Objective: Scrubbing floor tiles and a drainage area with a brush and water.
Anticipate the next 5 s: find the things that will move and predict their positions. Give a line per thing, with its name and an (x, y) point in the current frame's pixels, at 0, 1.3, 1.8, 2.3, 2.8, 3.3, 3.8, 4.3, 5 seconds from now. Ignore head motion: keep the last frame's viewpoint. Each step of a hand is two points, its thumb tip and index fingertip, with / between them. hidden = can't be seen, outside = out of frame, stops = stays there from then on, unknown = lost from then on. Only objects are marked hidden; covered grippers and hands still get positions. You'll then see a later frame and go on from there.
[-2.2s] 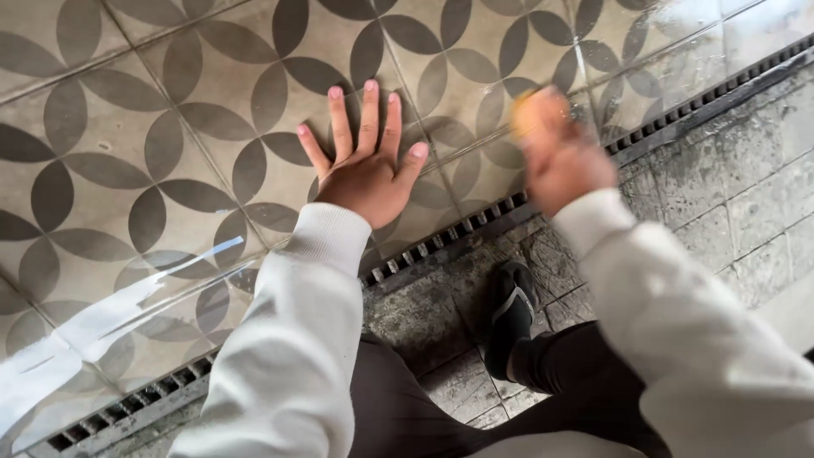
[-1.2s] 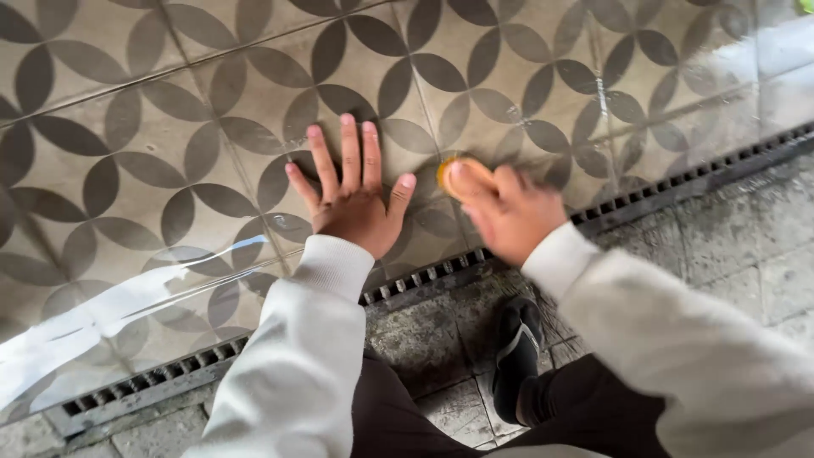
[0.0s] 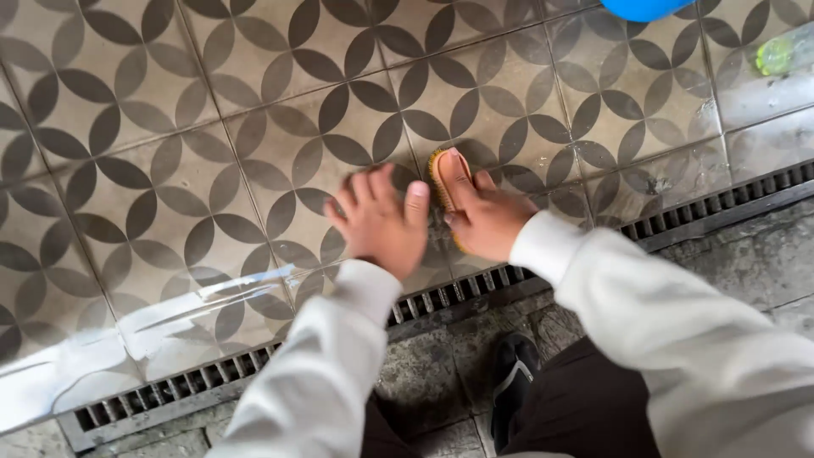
wooden scrub brush with yellow bristles: (453, 186) hidden (477, 84) (481, 139) (484, 195) (443, 122) (410, 113) (456, 163) (409, 109)
left hand: (422, 186)/(386, 164) (493, 77)/(486, 29) (498, 94)/(482, 47) (516, 181)/(500, 131) (503, 199)/(495, 148) (455, 133)/(438, 88) (431, 122)/(402, 80) (476, 173)/(451, 126) (425, 103)/(394, 64)
right hand: (452, 209)/(459, 143) (646, 178)/(631, 154) (591, 172)/(586, 136) (599, 169)/(595, 132) (604, 166)/(593, 140) (605, 165)/(598, 138) (596, 174)/(589, 146) (603, 168)/(594, 140) (605, 179)/(597, 150)

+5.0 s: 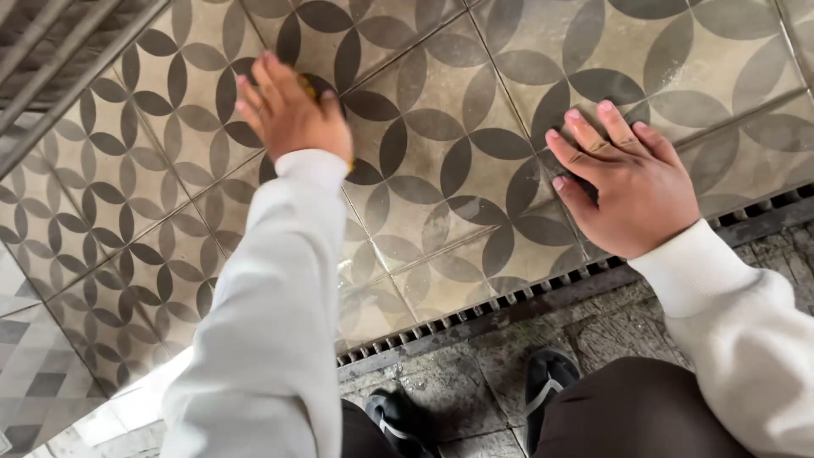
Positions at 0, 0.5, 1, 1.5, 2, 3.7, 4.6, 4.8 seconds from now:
wooden scrub brush with yellow bristles: (313, 114) hidden hidden hidden hidden hidden (481, 163) (420, 126)
left hand: (333, 102)/(277, 64) (484, 149)/(447, 83) (521, 210)/(508, 136) (494, 107)/(473, 29) (495, 128)/(470, 52) unknown
right hand: (562, 181)/(553, 140) (567, 178)/(550, 134) (598, 183)/(562, 147) (593, 182)/(560, 151) (572, 180)/(540, 149) (685, 139)/(669, 107) (588, 146)/(595, 89) (591, 153)/(593, 91)

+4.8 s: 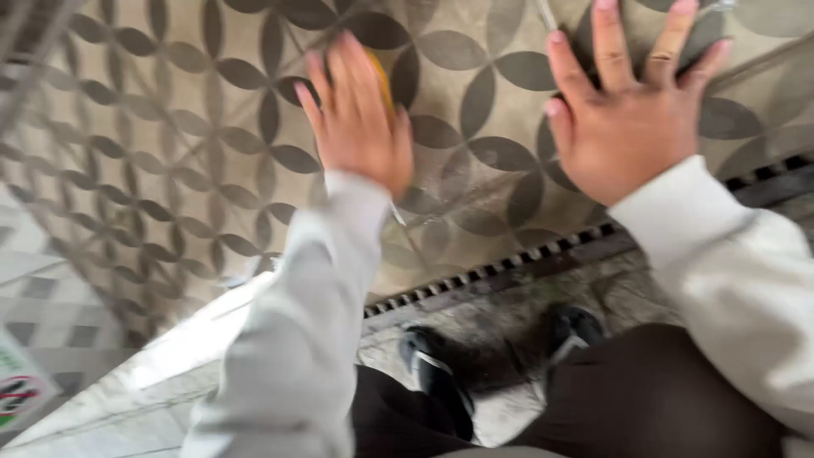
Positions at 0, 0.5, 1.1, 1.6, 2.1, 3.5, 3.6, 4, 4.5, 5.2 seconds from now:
wooden scrub brush with yellow bristles: (375, 99) (323, 47) (450, 163) (385, 57) hidden (445, 137) (375, 40) (354, 37) (298, 50) (384, 162)
left hand: (406, 130)/(361, 60) (367, 56)/outside (470, 162)/(442, 80) (403, 94)/(377, 22) (414, 40)/outside (457, 145)/(441, 58) (406, 81)/outside (386, 70)/outside (346, 69)/(288, 11) (414, 180)/(383, 111)
right hand: (553, 113)/(550, 47) (557, 109)/(558, 51) (564, 104)/(559, 45) (568, 92)/(581, 18) (581, 88)/(571, 34) (614, 81)/(576, 45) (610, 83)/(574, 48) (623, 72)/(591, 38) (621, 63)/(594, 32) (631, 66)/(618, 33)

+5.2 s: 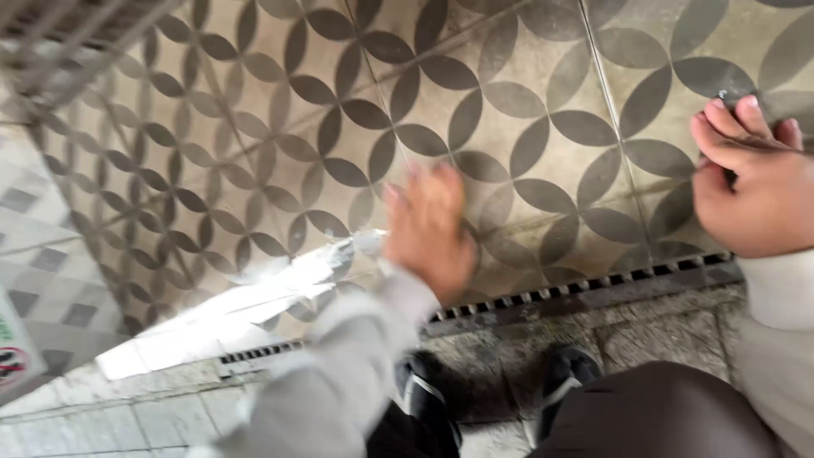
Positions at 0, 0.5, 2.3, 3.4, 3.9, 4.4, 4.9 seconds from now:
wooden scrub brush with yellow bristles: (438, 214) (414, 150) (287, 162) (379, 121) (419, 150) (396, 225) (324, 193)
left hand: (464, 235)/(444, 166) (441, 171)/(406, 101) (336, 181)/(279, 129) (409, 137)/(358, 78) (433, 169)/(389, 103) (392, 223)/(359, 157) (352, 214)/(308, 158)
right hand: (708, 165)/(700, 132) (714, 171)/(712, 137) (790, 154)/(799, 129) (724, 160)/(740, 121) (747, 164)/(763, 123) unknown

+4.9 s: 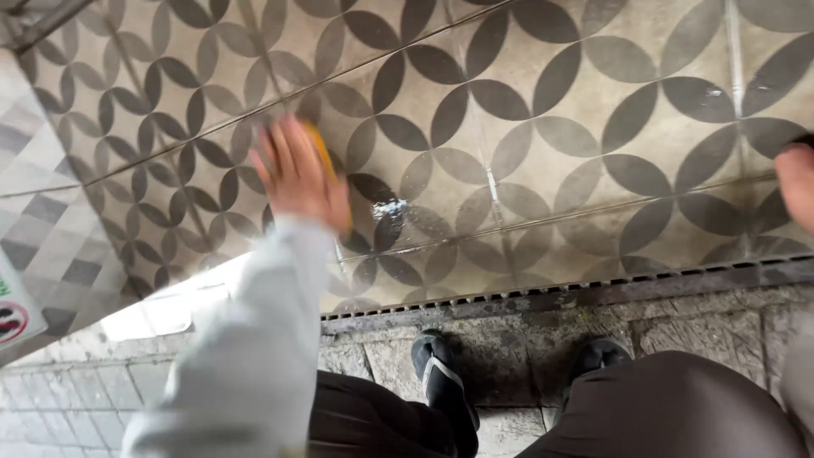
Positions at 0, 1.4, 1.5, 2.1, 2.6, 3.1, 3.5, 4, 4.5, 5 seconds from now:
wooden scrub brush with yellow bristles: (318, 165) (357, 359) (391, 359) (426, 365) (422, 394) (366, 413) (376, 410) (366, 425) (362, 432) (376, 416)
left hand: (346, 190)/(303, 126) (384, 357)/(271, 277) (413, 355)/(307, 275) (451, 380)/(367, 280) (445, 407)/(376, 319) (375, 405)/(312, 342) (384, 400)/(320, 337) (372, 419)/(318, 356) (364, 426)/(312, 364) (379, 411)/(327, 351)

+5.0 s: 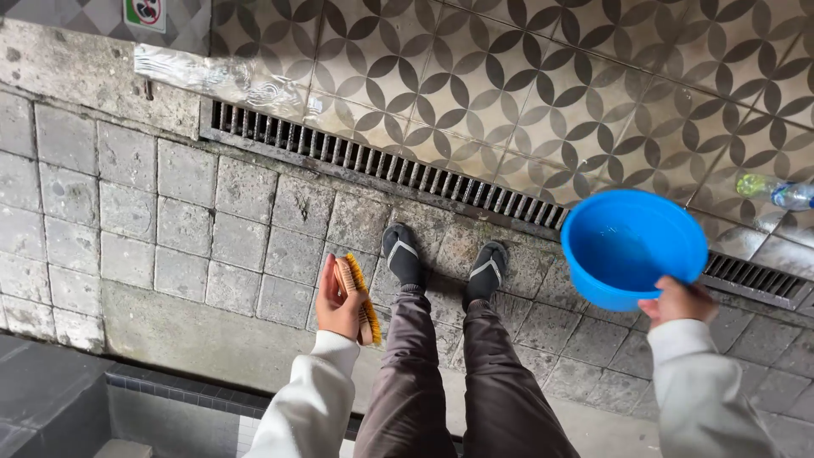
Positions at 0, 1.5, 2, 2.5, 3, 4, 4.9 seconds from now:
wooden scrub brush with yellow bristles: (356, 298) (387, 300) (387, 299) (394, 289) (394, 295) (370, 286) (355, 289)
blue plastic bucket: (632, 248) (640, 269) (651, 202) (641, 254) (663, 242) (631, 263) (541, 188)
left hand: (361, 294)/(330, 257) (392, 295)/(363, 255) (391, 294)/(363, 254) (397, 286)/(371, 244) (398, 288)/(372, 247) (374, 283)/(345, 242) (356, 284)/(327, 250)
right hand: (660, 276)/(665, 272) (675, 286)/(677, 290) (682, 221)/(686, 222) (664, 297)/(672, 288) (705, 248)/(712, 260) (664, 283)/(670, 279) (567, 227)/(574, 222)

